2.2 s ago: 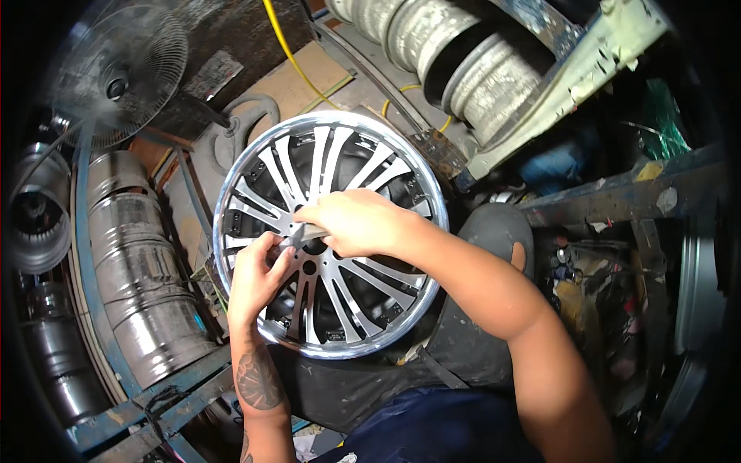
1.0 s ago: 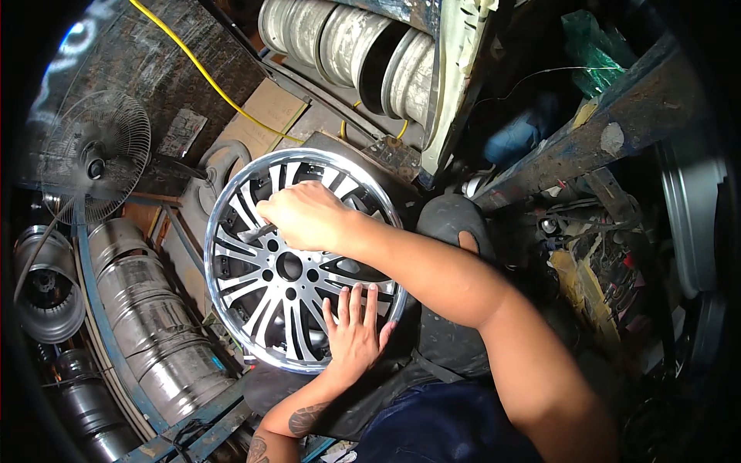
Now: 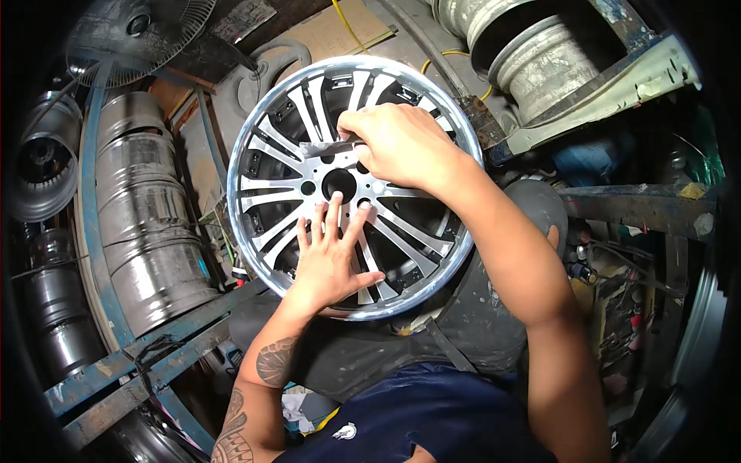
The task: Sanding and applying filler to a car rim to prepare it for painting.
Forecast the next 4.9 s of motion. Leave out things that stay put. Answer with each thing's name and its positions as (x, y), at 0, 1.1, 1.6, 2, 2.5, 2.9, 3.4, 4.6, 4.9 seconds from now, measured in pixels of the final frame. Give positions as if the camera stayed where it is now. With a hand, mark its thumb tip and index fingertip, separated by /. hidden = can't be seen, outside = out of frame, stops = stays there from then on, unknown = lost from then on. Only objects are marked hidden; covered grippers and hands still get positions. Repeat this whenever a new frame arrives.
worn light grey sandpaper piece: (317, 149) (342, 139) (357, 202) (350, 178) (339, 184) (290, 182) (215, 157) (278, 171) (245, 175)
small yellow-backed dark sandpaper: hidden hidden (387, 180) (375, 164) (368, 167) (356, 144) (357, 131) (344, 143) (341, 145)
left hand: (377, 274)/(363, 202) (367, 275)/(357, 206) (265, 212)/(241, 198) (244, 180)/(254, 175) (291, 161)/(287, 134) (284, 185)/(283, 174) (213, 159)/(212, 159) (278, 178)/(282, 170) (260, 161)/(260, 163)
right hand: (366, 145)/(353, 130) (391, 137)/(383, 120) (384, 196)/(379, 186) (371, 176)/(372, 171) (364, 182)/(363, 174) (350, 158)/(352, 132) (354, 140)/(362, 129) (288, 165)/(298, 160) (340, 149)/(336, 131)

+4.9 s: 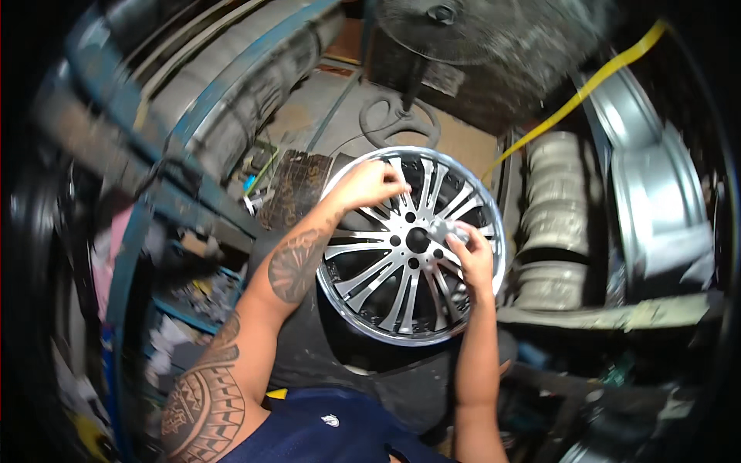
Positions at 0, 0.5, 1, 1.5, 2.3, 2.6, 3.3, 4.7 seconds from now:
worn light grey sandpaper piece: (378, 178) (339, 142) hidden hidden (319, 192) (321, 174) (327, 125) hidden
small yellow-backed dark sandpaper: (447, 233) (494, 242) (492, 275) (463, 267) (453, 265) (447, 257) (453, 258) (369, 313)
left hand: (403, 187)/(394, 184) (341, 140)/(335, 135) (359, 169)/(349, 180) (341, 183)/(329, 191) (329, 188)/(313, 181) (305, 174)/(305, 170) (323, 127)/(320, 124) (319, 109)/(326, 107)
right hand: (448, 235)/(450, 222) (482, 241)/(485, 236) (483, 275)/(486, 275) (455, 271)/(463, 267) (447, 268)/(455, 258) (445, 263)/(452, 255) (448, 265)/(449, 262) (385, 327)/(367, 301)

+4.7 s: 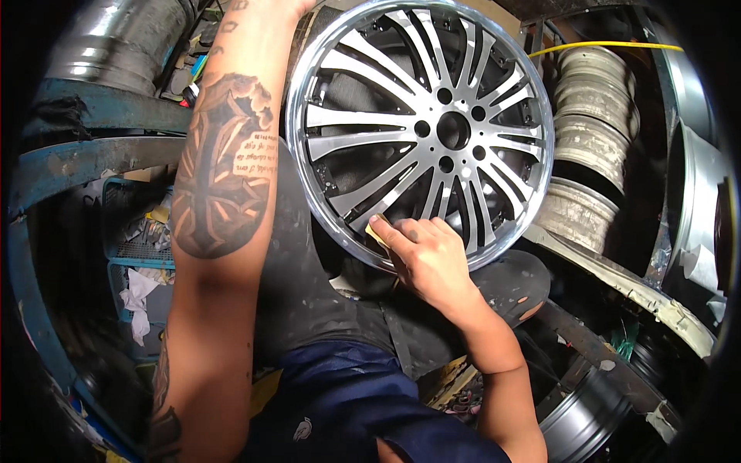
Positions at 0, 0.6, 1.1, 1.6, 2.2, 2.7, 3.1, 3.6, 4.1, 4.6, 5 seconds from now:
small yellow-backed dark sandpaper: (376, 230) (368, 233) (364, 232) (360, 228) (379, 225) (380, 211) (382, 204) (392, 197) (403, 192) (438, 146) (420, 177)
left hand: outside outside outside outside outside outside outside outside outside (490, 77)/(490, 40) (456, 139)/(465, 137)
right hand: (398, 248)/(375, 215) (390, 245)/(367, 213) (385, 248)/(358, 218) (385, 247)/(357, 218) (395, 235)/(372, 207) (402, 227)/(382, 197) (405, 221)/(384, 191) (417, 219)/(393, 187) (421, 218)/(399, 189) (447, 166)/(444, 152) (454, 180)/(444, 154)

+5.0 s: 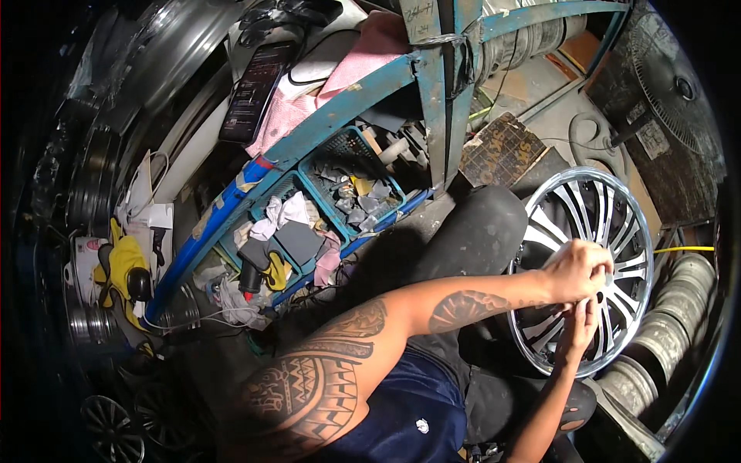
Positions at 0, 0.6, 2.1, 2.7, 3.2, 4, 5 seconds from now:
small yellow-backed dark sandpaper: (560, 291) (529, 309) (518, 308) (513, 305) (512, 311) (525, 290) (548, 291)
smooth grey sandpaper sheet: hidden hidden hidden hidden hidden (475, 307) (503, 328)
left hand: (599, 267)/(603, 269) (368, 220)/(370, 217) (345, 201)/(344, 204) (342, 197)/(337, 195) (337, 182)/(337, 181) (513, 273)/(513, 268) (540, 294)/(543, 287)
right hand: (578, 301)/(579, 284) (525, 314)/(528, 297) (521, 313)/(518, 301) (514, 312)/(514, 300) (510, 316)/(512, 303) (529, 305)/(541, 292) (559, 298)/(561, 294)

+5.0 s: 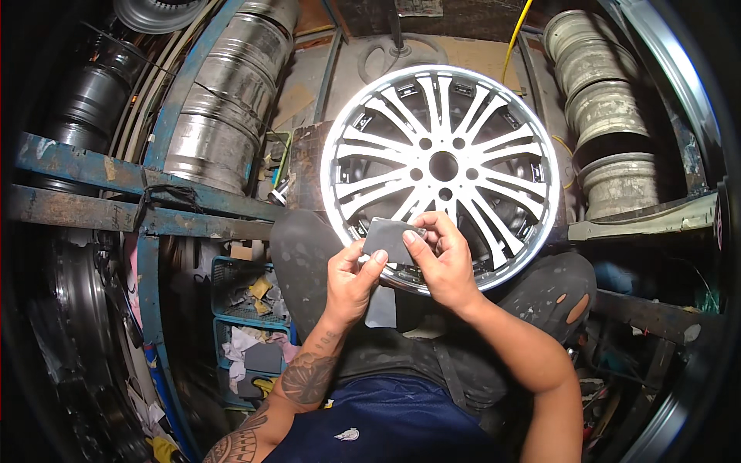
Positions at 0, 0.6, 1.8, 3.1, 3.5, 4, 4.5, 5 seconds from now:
small yellow-backed dark sandpaper: (390, 240) (453, 217) (452, 221) (399, 270) stops
smooth grey sandpaper sheet: (381, 307) (356, 293) (375, 216) (382, 140) (383, 142) (389, 143) (394, 142) (386, 143)
left hand: (382, 252)/(386, 241) (365, 225)/(382, 224) (424, 216)/(424, 212) (400, 92)/(407, 90) (398, 92)/(397, 91) (401, 97)/(400, 102) (402, 94)/(402, 99) (394, 90)/(393, 97)
right hand: (406, 234)/(411, 225) (431, 224)/(426, 218) (444, 218)/(436, 211) (413, 281)/(394, 261) stops

